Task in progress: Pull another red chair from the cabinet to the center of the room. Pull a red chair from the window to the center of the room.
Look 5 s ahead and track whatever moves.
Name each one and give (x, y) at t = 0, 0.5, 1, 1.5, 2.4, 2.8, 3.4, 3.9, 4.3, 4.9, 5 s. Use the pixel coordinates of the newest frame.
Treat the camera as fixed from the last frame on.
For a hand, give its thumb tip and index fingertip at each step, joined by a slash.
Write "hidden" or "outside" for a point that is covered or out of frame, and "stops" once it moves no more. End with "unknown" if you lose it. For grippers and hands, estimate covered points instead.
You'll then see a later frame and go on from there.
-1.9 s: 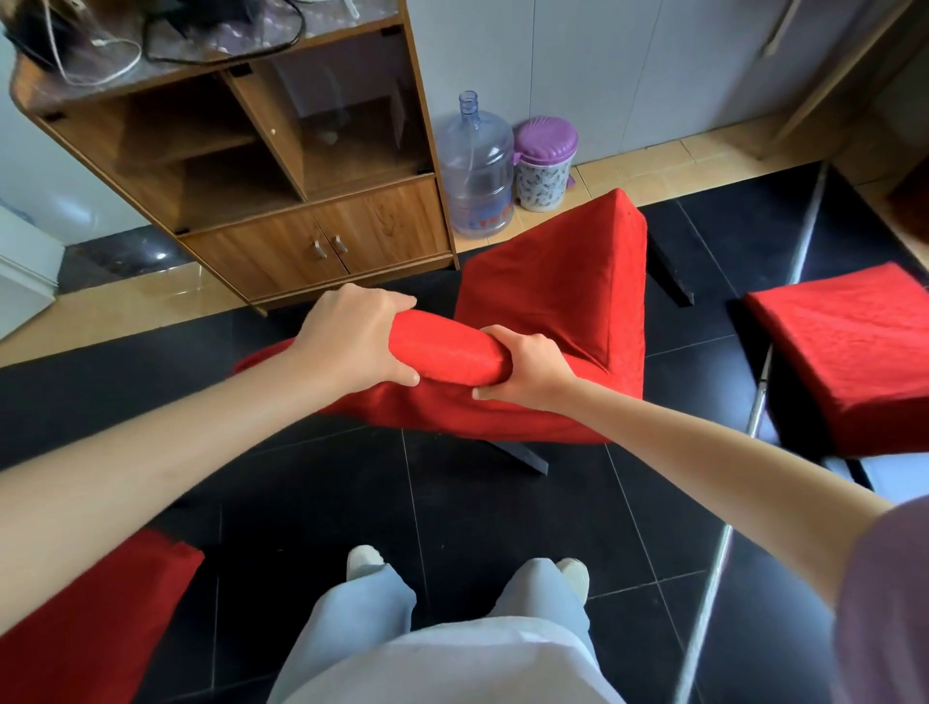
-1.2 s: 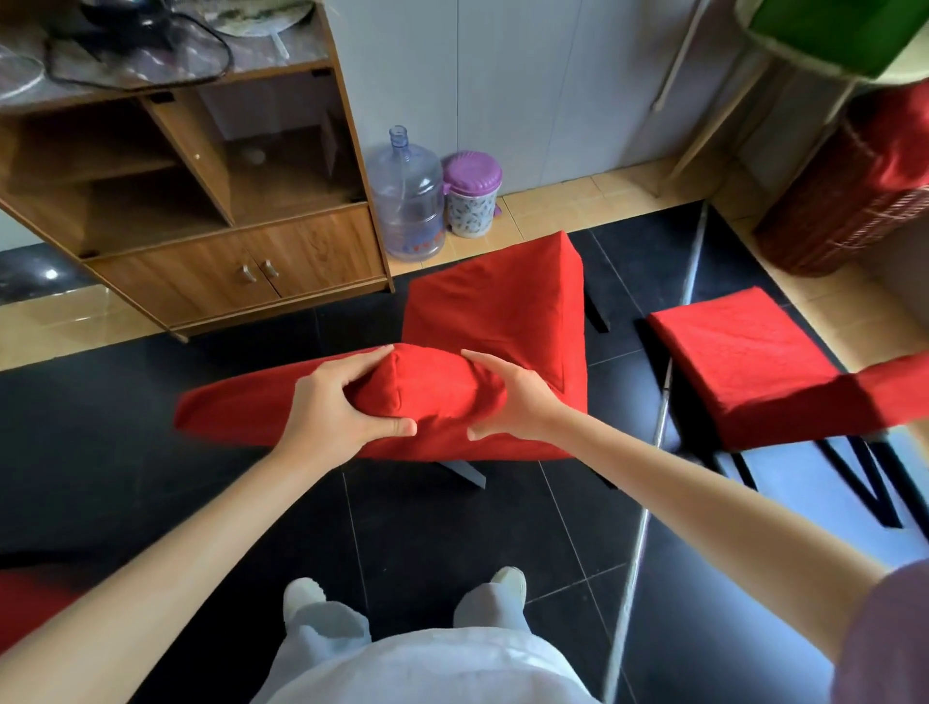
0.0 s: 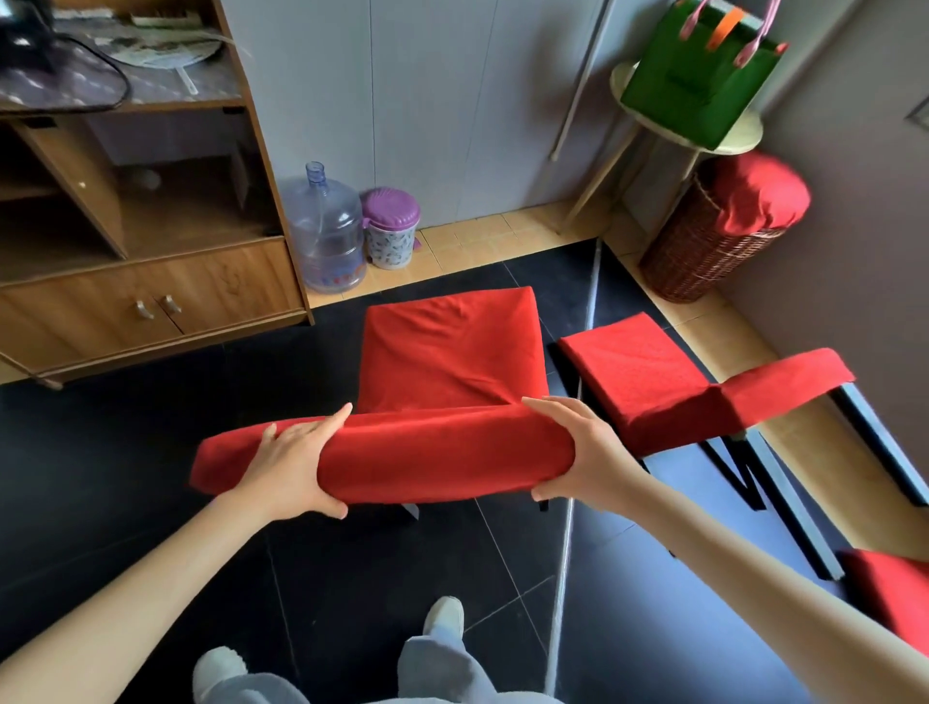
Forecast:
red covered chair: (436, 406) (447, 408) (450, 401) (432, 390) (398, 381) (391, 378) (389, 376) (400, 372) (372, 378) stops
left hand: (356, 511)/(350, 393) (388, 503)/(388, 412) (410, 461)/(411, 395) (387, 437)/(382, 388) (339, 420)/(339, 370) (333, 416)/(338, 362) (313, 415)/(326, 358) (323, 414)/(333, 350) (448, 372)/(445, 322) (569, 347)/(553, 313) (569, 330)/(553, 299)
right hand: (533, 499)/(517, 401) (572, 495)/(563, 409) (573, 492)/(573, 417) (543, 461)/(545, 389) (490, 446)/(502, 374) (479, 456)/(495, 385) (463, 459)/(486, 387) (464, 452)/(507, 394) (535, 454)/(584, 398) (669, 425)/(695, 384) (671, 408)/(694, 370)

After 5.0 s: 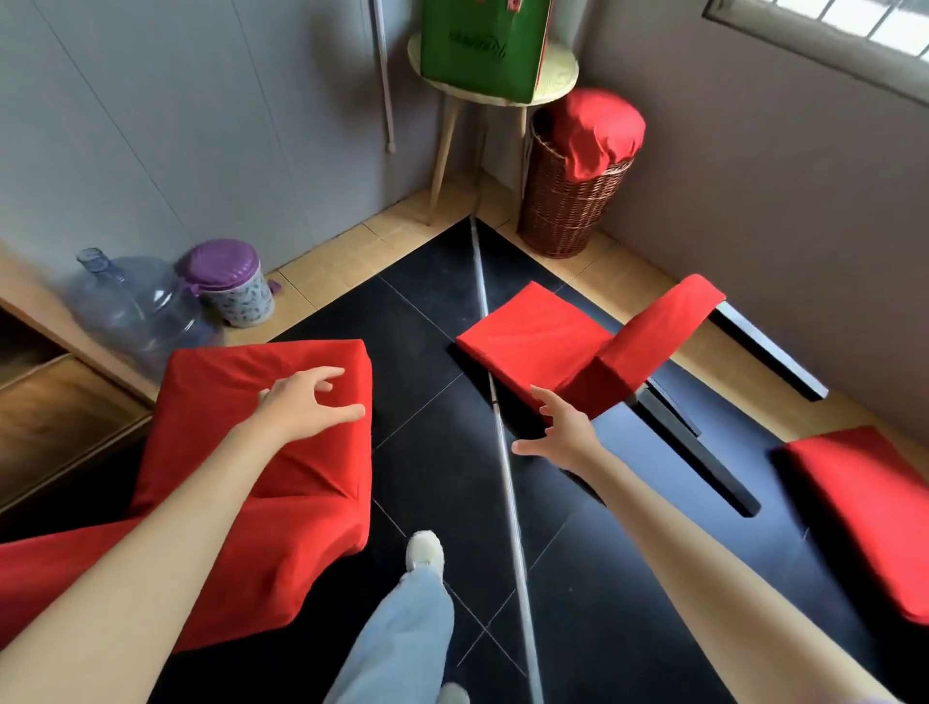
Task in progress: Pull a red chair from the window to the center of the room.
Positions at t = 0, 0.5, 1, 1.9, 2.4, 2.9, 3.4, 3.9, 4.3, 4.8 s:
left hand: (362, 406)/(343, 367) (423, 283)/(406, 261) (483, 218)/(468, 199) (506, 256)/(506, 247) (501, 321)/(496, 312) (498, 349)/(484, 334) (500, 350)/(467, 348) stops
right hand: (510, 447)/(530, 387) (544, 326)/(566, 296) (568, 251)/(593, 237) (529, 282)/(557, 292) (519, 335)/(539, 347) (518, 368)/(539, 383) (532, 372)/(548, 394) (530, 374)/(542, 407) stops

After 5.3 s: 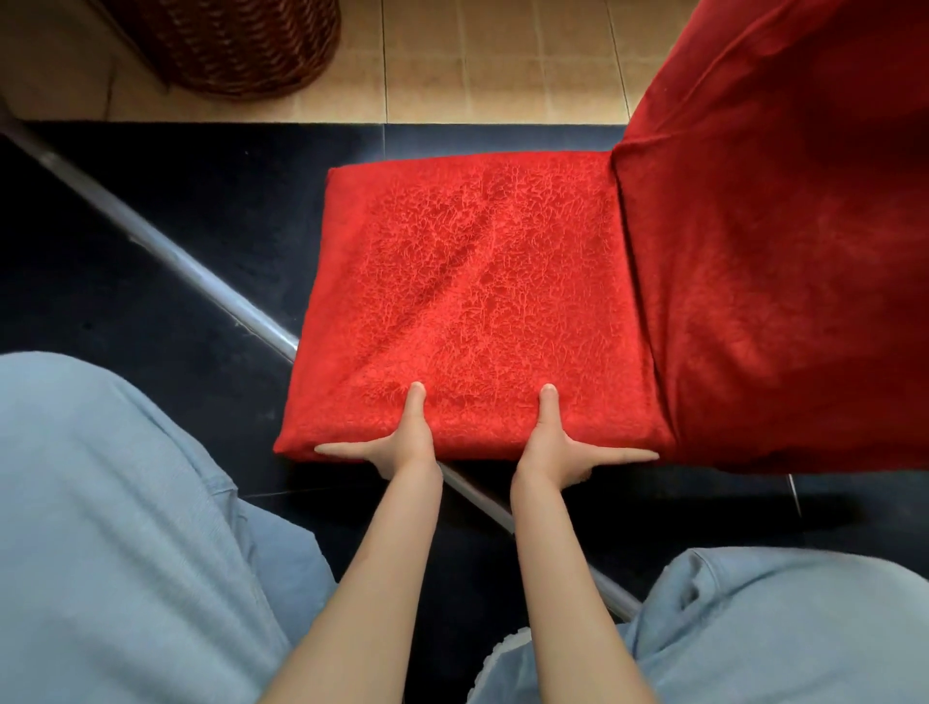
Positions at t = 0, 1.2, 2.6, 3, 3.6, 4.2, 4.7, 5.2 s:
red covered chair: (636, 298) (690, 192) (636, 252) (624, 270) (624, 206) (630, 154) (630, 139) (625, 78)
left hand: (420, 381)/(323, 450) (409, 227)/(256, 315) (279, 246)/(19, 310) (206, 248)/outside (186, 107)/outside (232, 47)/outside outside outside
right hand: (544, 382)/(649, 455) (571, 207)/(740, 289) (487, 257)/(693, 342) (441, 267)/(677, 350) (454, 160)/(694, 207) (468, 64)/(696, 90) (475, 6)/(702, 44) (209, 90)/(322, 4)

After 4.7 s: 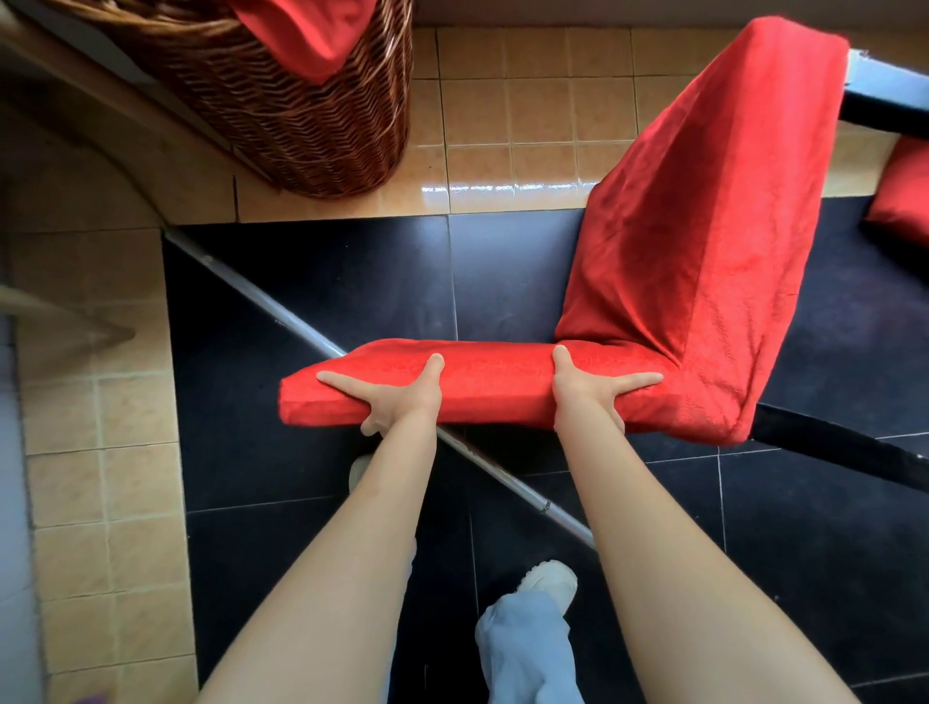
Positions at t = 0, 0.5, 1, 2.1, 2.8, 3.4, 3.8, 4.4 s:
red covered chair: (631, 327) (612, 316) (594, 326) (605, 338) (597, 337) (618, 336) (656, 314) (776, 368)
left hand: (438, 354)/(319, 379) (383, 426)/(345, 349) (377, 434)/(359, 345) (372, 433)/(361, 347) (369, 430)/(354, 354) (375, 429)/(362, 358) (380, 416)/(364, 348) (423, 466)/(411, 380)
right hand: (557, 343)/(660, 378) (456, 422)/(481, 336) (445, 435)/(455, 329) (464, 423)/(476, 357) (455, 423)/(467, 358) (466, 419)/(485, 359) (487, 401)/(510, 333) (556, 443)/(587, 364)

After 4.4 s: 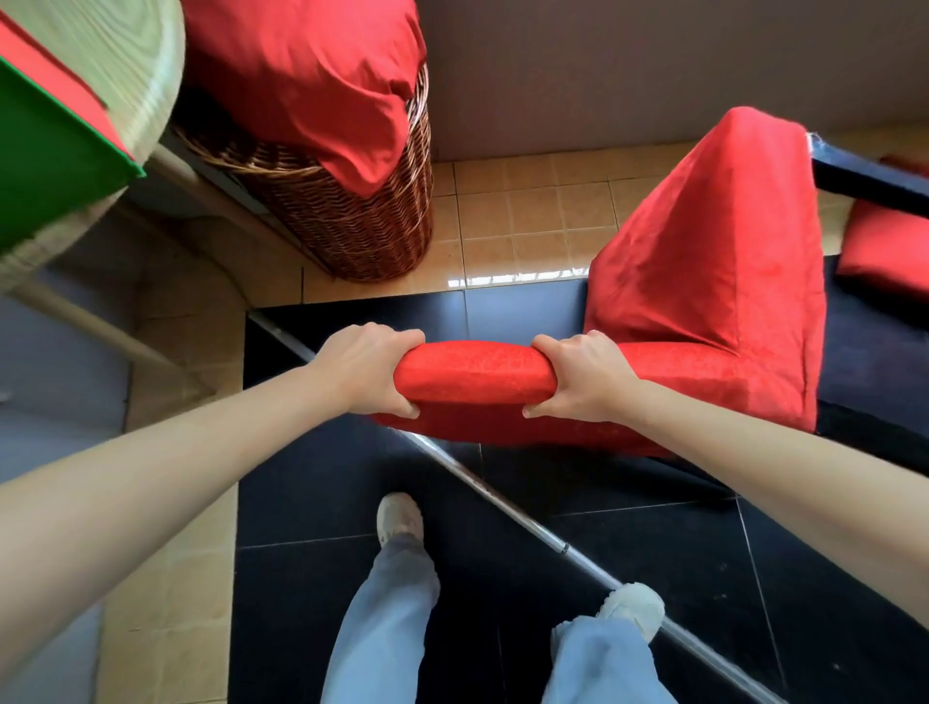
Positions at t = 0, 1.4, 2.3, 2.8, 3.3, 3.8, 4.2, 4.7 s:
red covered chair: (653, 334) outside outside outside outside outside outside outside
left hand: (420, 414)/(413, 358) outside outside outside outside unknown
right hand: (518, 406)/(538, 352) outside outside outside outside outside outside unknown

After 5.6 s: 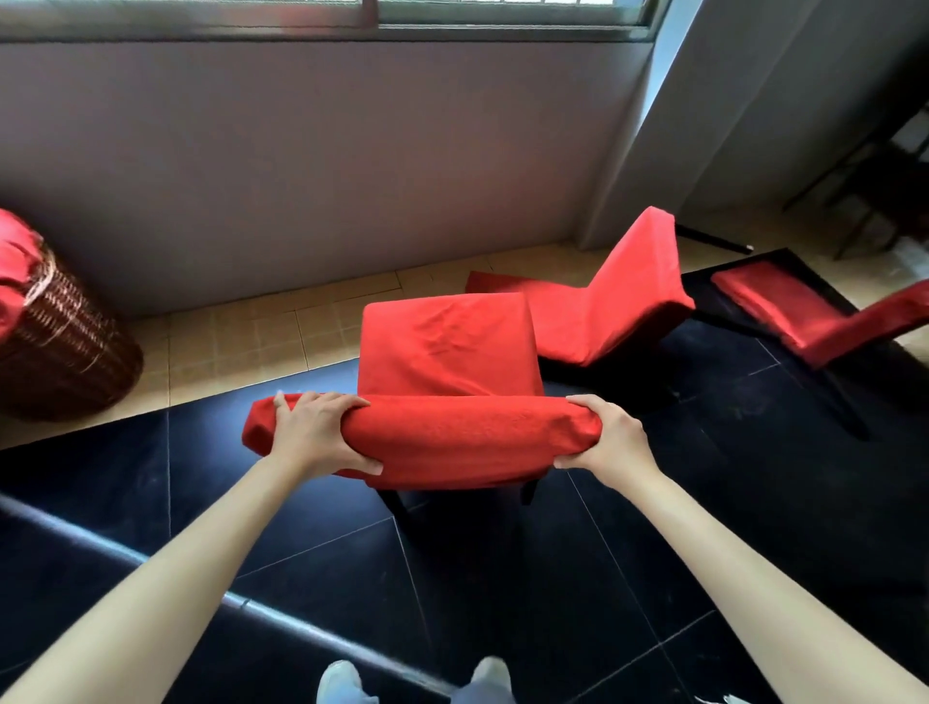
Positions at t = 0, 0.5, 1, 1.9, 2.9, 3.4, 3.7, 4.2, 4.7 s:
red covered chair: (443, 399) (478, 405) (507, 405) (497, 456) (450, 534) (389, 617) (320, 666) (273, 652) (279, 643)
left hand: (383, 472)/(369, 409) (441, 472)/(423, 413) (478, 474)/(456, 415) (420, 506)/(440, 440) (349, 554)/(391, 495) (279, 604)/(331, 541) (209, 671)/(265, 595) (168, 647)/(231, 568) (172, 641)/(239, 561)
right hand: (550, 468)/(562, 401) (601, 485)/(617, 424) (628, 487)/(641, 428) (594, 587)/(630, 527) outside/(561, 679) outside outside outside outside

